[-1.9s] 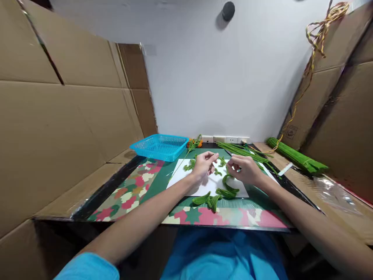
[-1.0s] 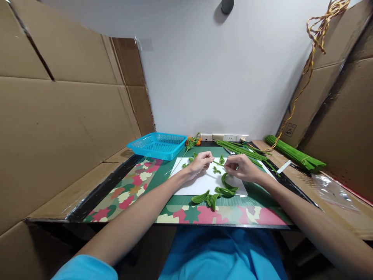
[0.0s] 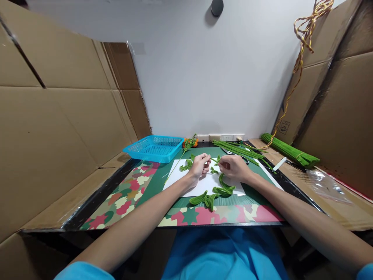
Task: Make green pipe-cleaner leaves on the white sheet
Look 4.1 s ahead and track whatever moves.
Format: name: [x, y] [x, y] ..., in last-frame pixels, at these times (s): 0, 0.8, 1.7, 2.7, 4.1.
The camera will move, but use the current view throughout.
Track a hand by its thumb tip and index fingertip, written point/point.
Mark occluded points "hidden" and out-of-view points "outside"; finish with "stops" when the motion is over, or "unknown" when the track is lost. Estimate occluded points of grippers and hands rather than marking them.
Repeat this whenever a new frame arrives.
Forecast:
left hand: [213, 154]/[209, 161] [220, 157]/[215, 165] [220, 159]/[218, 164] [219, 158]/[216, 163] [222, 161]/[223, 159]
right hand: [221, 166]/[224, 170] [218, 166]/[221, 171] [222, 161]/[216, 160] [219, 159]/[220, 162] [222, 166]/[222, 170]

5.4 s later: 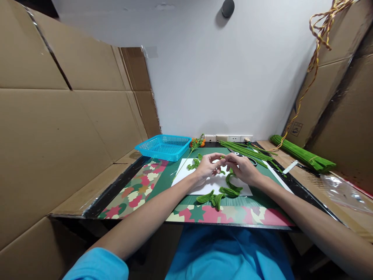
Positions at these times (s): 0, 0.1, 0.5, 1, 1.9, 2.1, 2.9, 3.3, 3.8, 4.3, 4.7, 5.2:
left hand: [228, 159]/[226, 159] [228, 158]/[226, 159] [227, 159]/[226, 160] [227, 159]/[226, 163] [226, 156]/[223, 161] [228, 159]/[225, 163] [226, 159]/[223, 166] [226, 156]/[224, 164] [226, 157]/[224, 164] [226, 160]/[223, 166] [225, 159]/[224, 167] [228, 159]/[226, 164]
right hand: [228, 161]/[225, 164] [228, 161]/[225, 163] [227, 162]/[225, 163] [226, 162]/[225, 163] [228, 161]/[223, 157] [229, 160]/[223, 156] [228, 161]/[225, 164] [230, 161]/[225, 164] [228, 160]/[224, 162] [227, 160]/[223, 160] [228, 161]/[225, 163] [229, 159]/[228, 161]

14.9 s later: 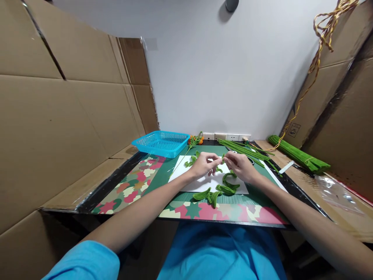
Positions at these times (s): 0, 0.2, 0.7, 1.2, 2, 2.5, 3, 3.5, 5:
right hand: [222, 159]/[226, 165] [224, 158]/[226, 164] [223, 159]/[229, 168] [224, 159]/[229, 167] [225, 161]/[228, 167] [225, 161]/[227, 165] [225, 161]/[227, 166] [224, 161]/[226, 165] [224, 160]/[221, 159]

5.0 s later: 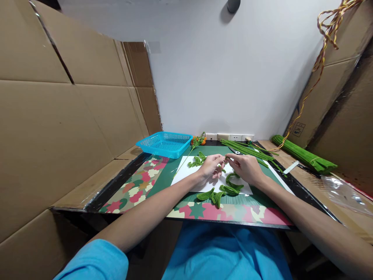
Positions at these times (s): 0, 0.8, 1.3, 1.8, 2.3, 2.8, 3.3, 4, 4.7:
left hand: [228, 157]/[225, 163] [228, 159]/[227, 161] [228, 156]/[225, 161] [223, 153]/[223, 157] [223, 154]/[223, 155] [230, 159]/[226, 158] [227, 156]/[224, 159] [226, 162]/[226, 161] [229, 161]/[226, 163]
right hand: [228, 159]/[225, 159] [229, 161]/[229, 166] [230, 161]/[229, 164] [227, 163]/[228, 167] [229, 162]/[230, 166] [229, 162]/[232, 168] [228, 159]/[230, 164] stops

